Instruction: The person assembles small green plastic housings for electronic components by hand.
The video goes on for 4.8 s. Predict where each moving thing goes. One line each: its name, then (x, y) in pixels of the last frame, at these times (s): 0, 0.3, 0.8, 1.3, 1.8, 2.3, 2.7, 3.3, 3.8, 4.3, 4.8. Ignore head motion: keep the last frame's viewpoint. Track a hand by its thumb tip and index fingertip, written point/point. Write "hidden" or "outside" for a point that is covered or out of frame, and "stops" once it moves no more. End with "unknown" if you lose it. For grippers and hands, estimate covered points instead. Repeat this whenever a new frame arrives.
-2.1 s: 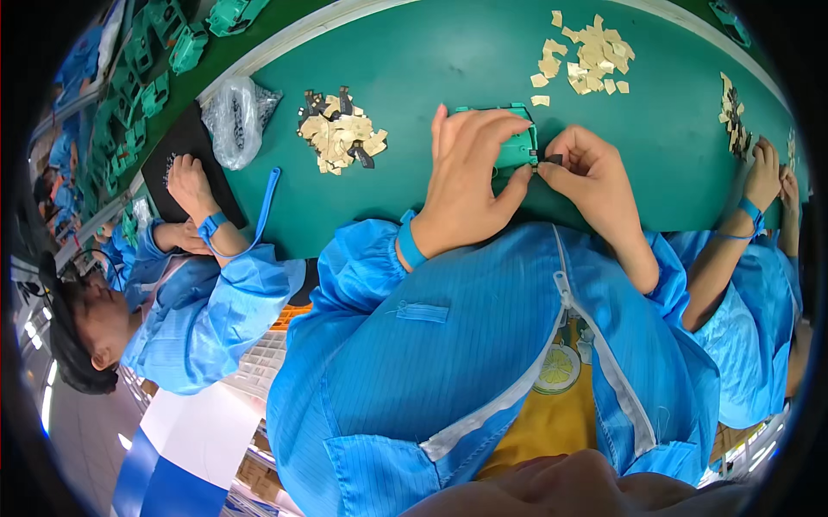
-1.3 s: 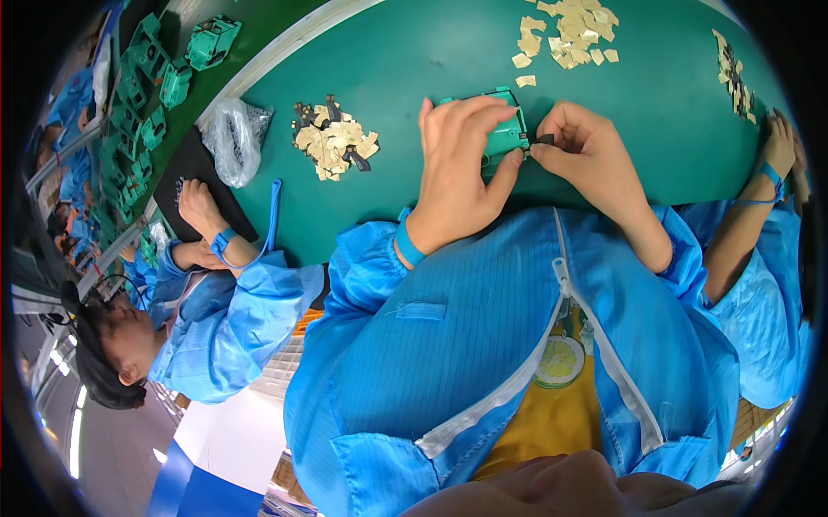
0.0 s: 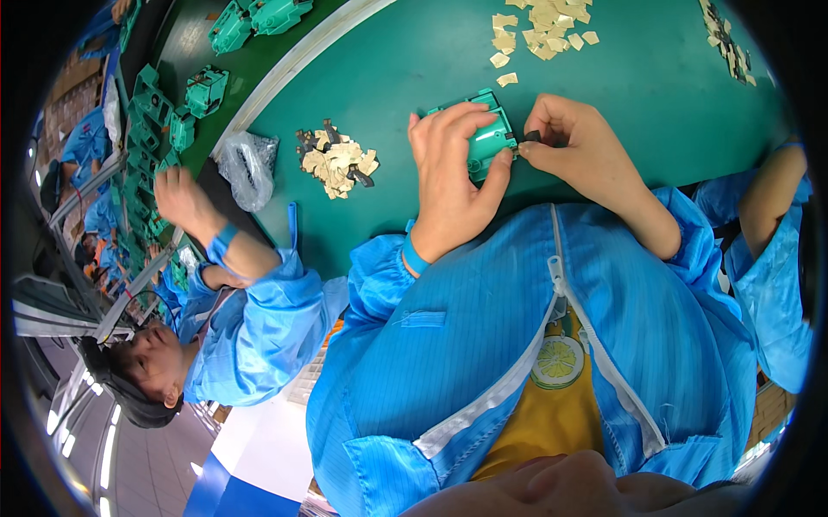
green plastic housing: (485, 133) (486, 133) (484, 149) (482, 150) (477, 150) (474, 152) (473, 150) (473, 150) (476, 154) (491, 153) (452, 45)
small black flex strip: (529, 138) (530, 137) (530, 143) (516, 156) (509, 164) (501, 171) (499, 170) (499, 170) (501, 168) hidden hidden
left hand: (501, 156)/(493, 116) (502, 156)/(491, 116) (506, 172)/(476, 113) (507, 186)/(466, 117) (494, 184)/(463, 122) (482, 186)/(461, 128) (479, 185)/(461, 128) (484, 181)/(459, 130) (488, 181)/(449, 129) (520, 185)/(456, 98) (478, 150)/(428, 104)
right hand: (528, 151)/(538, 145) (528, 151)/(538, 145) (529, 150)/(541, 149) (522, 159)/(528, 160) (518, 168)/(526, 165) (514, 171)/(525, 166) (513, 169)/(524, 165) (514, 170)/(526, 164) (507, 159)/(514, 120) (527, 135)/(521, 88) (494, 23)/outside

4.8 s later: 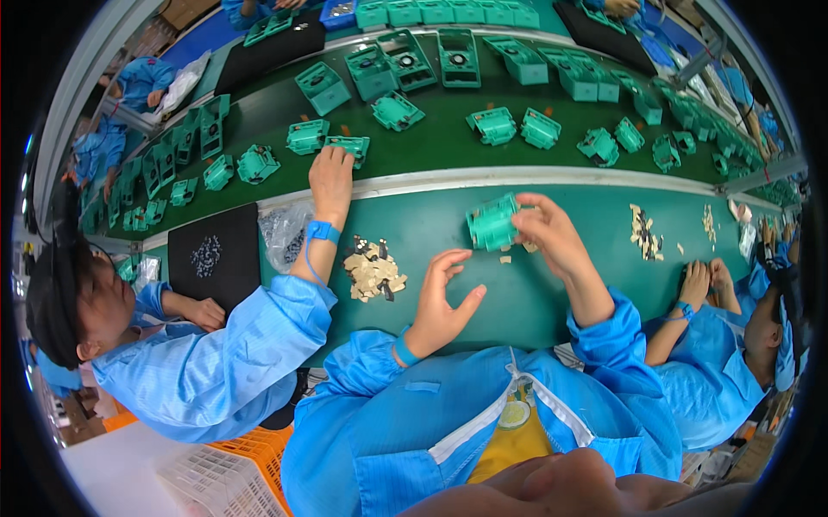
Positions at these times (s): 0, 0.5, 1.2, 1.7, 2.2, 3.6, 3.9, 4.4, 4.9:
green plastic housing: (493, 224) (491, 122) stops
small black flex strip: hidden hidden (395, 232) (516, 230) (520, 228) (531, 234) (548, 216) (541, 233) (538, 230)
left hand: (478, 292)/(465, 252) (426, 267)/(422, 259) (393, 241)/(387, 245) (515, 227)/(511, 223) (512, 227)/(509, 217) (516, 235)/(516, 229) (518, 232)/(519, 227) (531, 239)/(531, 231) (531, 239)/(533, 234)
right hand: (515, 219)/(516, 198) (470, 158)/(476, 141) (505, 237)/(503, 232) (521, 228)/(515, 216) (526, 228)/(523, 226) (537, 237)/(536, 235) (556, 223)/(550, 219) (543, 235)/(542, 228) (541, 237)/(546, 231)

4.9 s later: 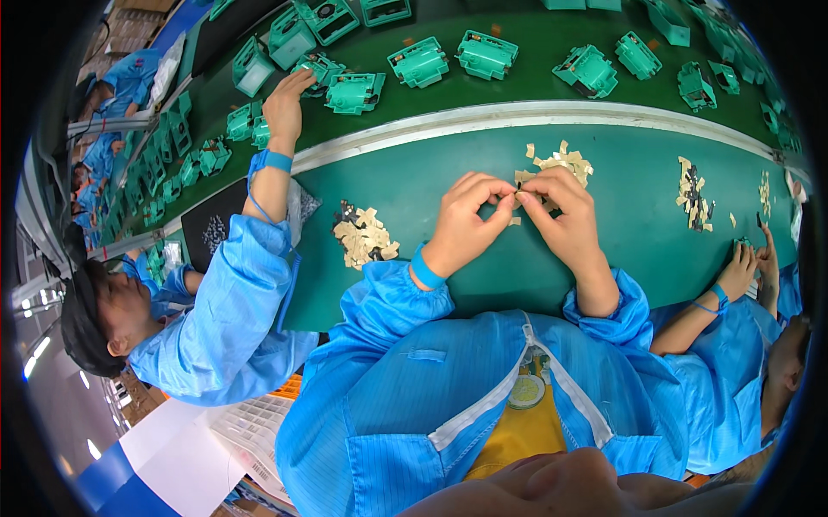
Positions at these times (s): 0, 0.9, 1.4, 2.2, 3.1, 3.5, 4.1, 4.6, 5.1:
small black flex strip: (519, 189) (525, 191) (518, 175) (540, 220) (568, 183) (576, 173) (594, 157) (631, 139) (550, 214)
left hand: (509, 201)/(510, 195) (512, 200)/(513, 195) (508, 186)/(505, 179) (516, 218)/(528, 214) (524, 220)/(531, 218) (541, 223)/(542, 216) (548, 220)/(545, 207) (558, 225)/(556, 207) (558, 221)/(555, 208)
right hand: (523, 197)/(529, 190) (538, 194)/(538, 188) (553, 173)/(557, 168) (542, 208)/(551, 226) (578, 184)/(573, 197) (577, 180)/(576, 181) (596, 164)/(597, 165) (629, 150)/(633, 144) (706, 94)/(733, 106)

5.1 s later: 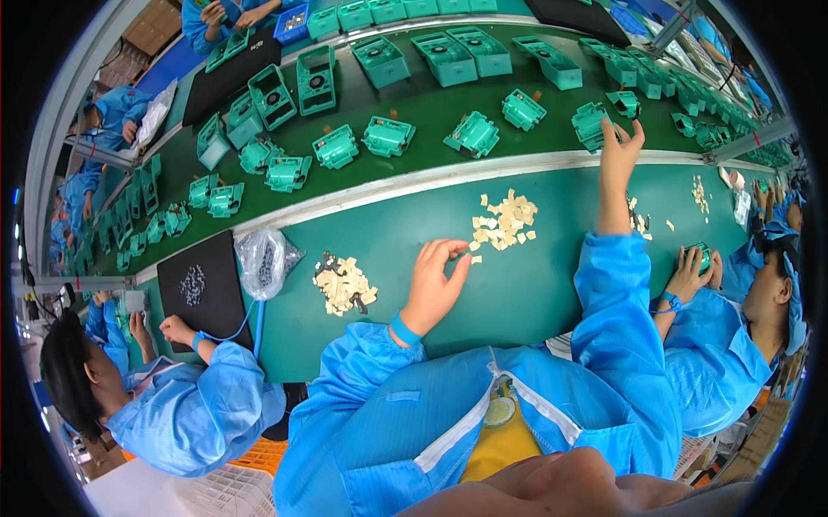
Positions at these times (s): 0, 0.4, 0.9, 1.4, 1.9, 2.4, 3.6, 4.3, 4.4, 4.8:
green plastic housing: (591, 125) (486, 296) (486, 286) (473, 290) (472, 290) (470, 291) (471, 290) (473, 290) (474, 289) (474, 297)
small black flex strip: (459, 255) (452, 232) (479, 268) (505, 305) (503, 306) (498, 306) stops
left hand: (467, 259)/(464, 249) (443, 248)/(441, 236) (481, 312)/(494, 265) (479, 317)/(484, 274) (476, 314)/(482, 274) (473, 316)/(477, 277) (473, 314)/(480, 277) (476, 316)/(481, 276) (477, 317)/(482, 276) (476, 327)/(477, 275)
right hand: (604, 120)/(636, 122) (486, 297)/(465, 240) (534, 275)/(541, 277) (500, 310)/(513, 305) (496, 310)/(508, 306) (492, 312)/(504, 308) (492, 311)/(504, 308) (495, 310)/(507, 308) (495, 311)/(507, 309) (502, 302)/(507, 301)

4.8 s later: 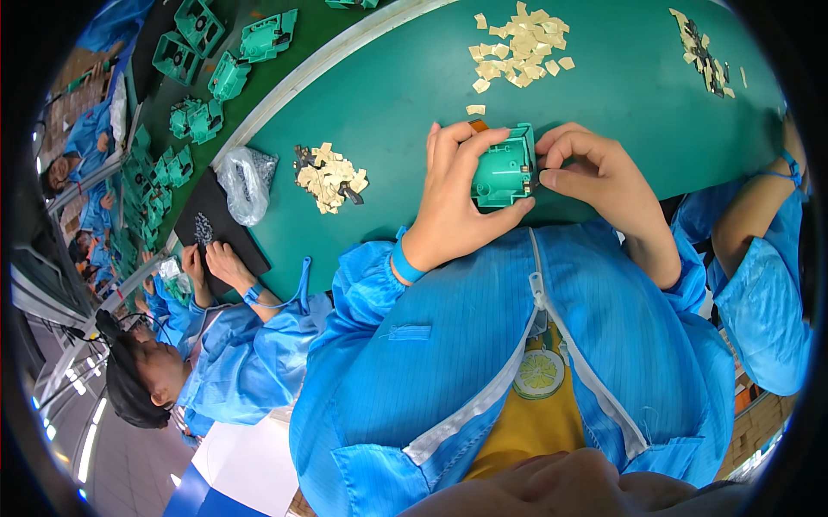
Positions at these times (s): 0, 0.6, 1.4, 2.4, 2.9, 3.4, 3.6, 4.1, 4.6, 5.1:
green plastic housing: (503, 168) (513, 167) (512, 166) (509, 144) (502, 139) stops
small black flex strip: (541, 168) (531, 193) (525, 195) (533, 174) (533, 162) (534, 157) (532, 158) (529, 158) (530, 160) (535, 153)
left hand: (515, 201)/(504, 133) (511, 211)/(514, 139) (505, 208)/(512, 143) (520, 194)/(496, 124) (513, 180)/(486, 116) (514, 178)/(483, 113) (515, 179)/(484, 115) (509, 176)/(481, 116) stops
right hand: (545, 170)/(552, 167) (538, 195)/(544, 196) (533, 197)/(543, 192) (546, 179)/(553, 172) (545, 165)/(552, 145) (542, 168)/(545, 152) (548, 163)/(550, 152) (542, 162)/(542, 157) (536, 172)/(547, 166) (543, 159)/(552, 157)

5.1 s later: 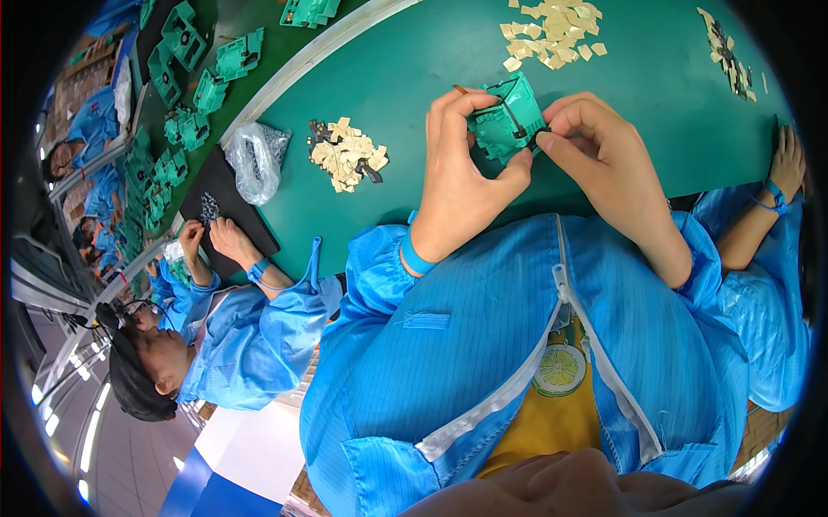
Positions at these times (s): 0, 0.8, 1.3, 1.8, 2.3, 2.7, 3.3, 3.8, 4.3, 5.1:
green plastic housing: (506, 119) (508, 119) (512, 120) (515, 137) (514, 162) (485, 188) (431, 157) (503, 12) outside outside
small black flex strip: (538, 136) (534, 139) (529, 144) (529, 160) hidden hidden hidden hidden hidden hidden
left hand: (514, 154)/(490, 98) (516, 153)/(492, 98) (513, 159)/(492, 103) (518, 177)/(493, 115) (521, 185)/(504, 124) (513, 212)/(485, 135) (474, 183)/(426, 121) (471, 173)/(441, 132) (458, 148)/(439, 124) (369, 166)/(358, 169)
right hand: (546, 142)/(553, 139) (542, 142)/(551, 141) (539, 148)/(551, 145) (538, 153)/(555, 130) (536, 161)/(549, 130) (517, 177)/(527, 137) (474, 139)/(483, 100) (540, 5)/outside outside outside

